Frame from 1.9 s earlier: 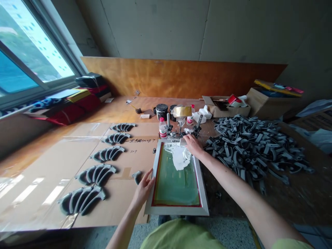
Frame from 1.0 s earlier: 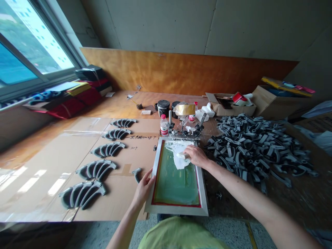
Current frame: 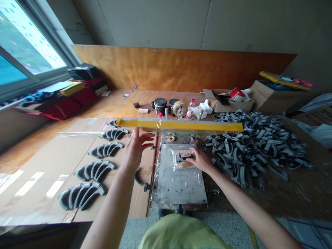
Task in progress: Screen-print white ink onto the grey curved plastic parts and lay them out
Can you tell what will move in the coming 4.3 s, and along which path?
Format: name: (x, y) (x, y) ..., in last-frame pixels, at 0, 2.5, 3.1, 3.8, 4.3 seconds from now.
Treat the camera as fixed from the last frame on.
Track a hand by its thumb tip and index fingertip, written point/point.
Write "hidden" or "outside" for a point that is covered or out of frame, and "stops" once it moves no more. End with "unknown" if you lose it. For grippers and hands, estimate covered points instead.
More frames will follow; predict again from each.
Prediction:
aluminium screen-printing frame with green mesh: (177, 129) (176, 174) (175, 174) (175, 174) (177, 157)
small squeegee: hidden (181, 136) (180, 149) (183, 160) (181, 130)
grey curved plastic part: (185, 158) (131, 177) stops
left hand: (136, 130)/(145, 129) (150, 170)/(150, 164) (152, 172)/(152, 169) (152, 171)/(152, 169) (136, 147)/(146, 148)
right hand: (190, 157)/(191, 149) (194, 140)/(194, 131) (184, 151)/(182, 152) (186, 161)/(179, 159) (199, 129)/(199, 123)

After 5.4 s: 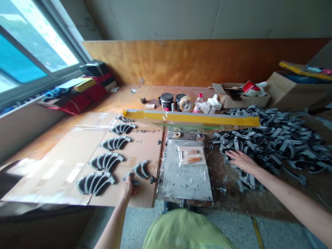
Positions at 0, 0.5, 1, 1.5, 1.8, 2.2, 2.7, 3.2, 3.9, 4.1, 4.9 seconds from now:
aluminium screen-printing frame with green mesh: (189, 123) (189, 123) (183, 157) (181, 169) (180, 169) (180, 169) (183, 159) (181, 123) (181, 123) (181, 123) (183, 159)
small squeegee: (187, 126) (187, 126) (187, 126) (184, 140) (191, 154) (189, 157) (188, 127) stops
grey curved plastic part: (229, 154) (185, 155) hidden hidden hidden hidden hidden (189, 152) (125, 181) (127, 180) (124, 181)
grey curved plastic part: hidden hidden hidden hidden hidden hidden hidden hidden (245, 152) (235, 152) hidden
left hand: (131, 173)/(136, 182) (140, 141)/(144, 146) (142, 146)/(151, 149) (157, 168)/(156, 164) (157, 169)/(157, 165) (157, 168)/(157, 165) (146, 148)/(153, 149) (164, 149)/(169, 152) (131, 177)/(131, 186) (136, 172)/(133, 182) (144, 148)/(152, 149)
right hand: (232, 162)/(229, 164) (190, 158)/(188, 157) unknown

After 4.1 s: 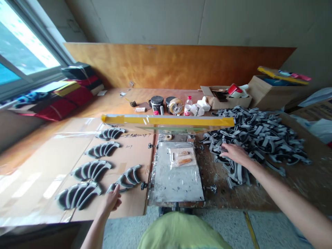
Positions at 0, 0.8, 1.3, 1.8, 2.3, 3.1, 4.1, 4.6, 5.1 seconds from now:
aluminium screen-printing frame with green mesh: (168, 125) (171, 161) (171, 171) (171, 172) (171, 172) (184, 124) stops
small squeegee: (178, 129) (178, 129) (175, 144) (177, 150) (177, 136) hidden hidden hidden hidden
grey curved plastic part: (224, 150) hidden hidden hidden hidden (174, 160) (109, 197) hidden hidden
grey curved plastic part: hidden hidden hidden hidden hidden hidden (219, 149) (201, 150) (201, 149)
left hand: (125, 179)/(122, 189) (131, 153)/(141, 153) (148, 173)/(147, 168) (148, 173)/(148, 170) (144, 170)/(143, 164) (164, 163)/(169, 168) (112, 191)/(122, 195) unknown
right hand: (220, 154)/(218, 151) (199, 141)/(195, 141) (179, 145)/(177, 144) (183, 152)/(180, 154) (178, 140)/(172, 129) (177, 167)/(177, 165) (220, 149)/(217, 148) (204, 152)/(202, 151) (203, 152)/(202, 150)

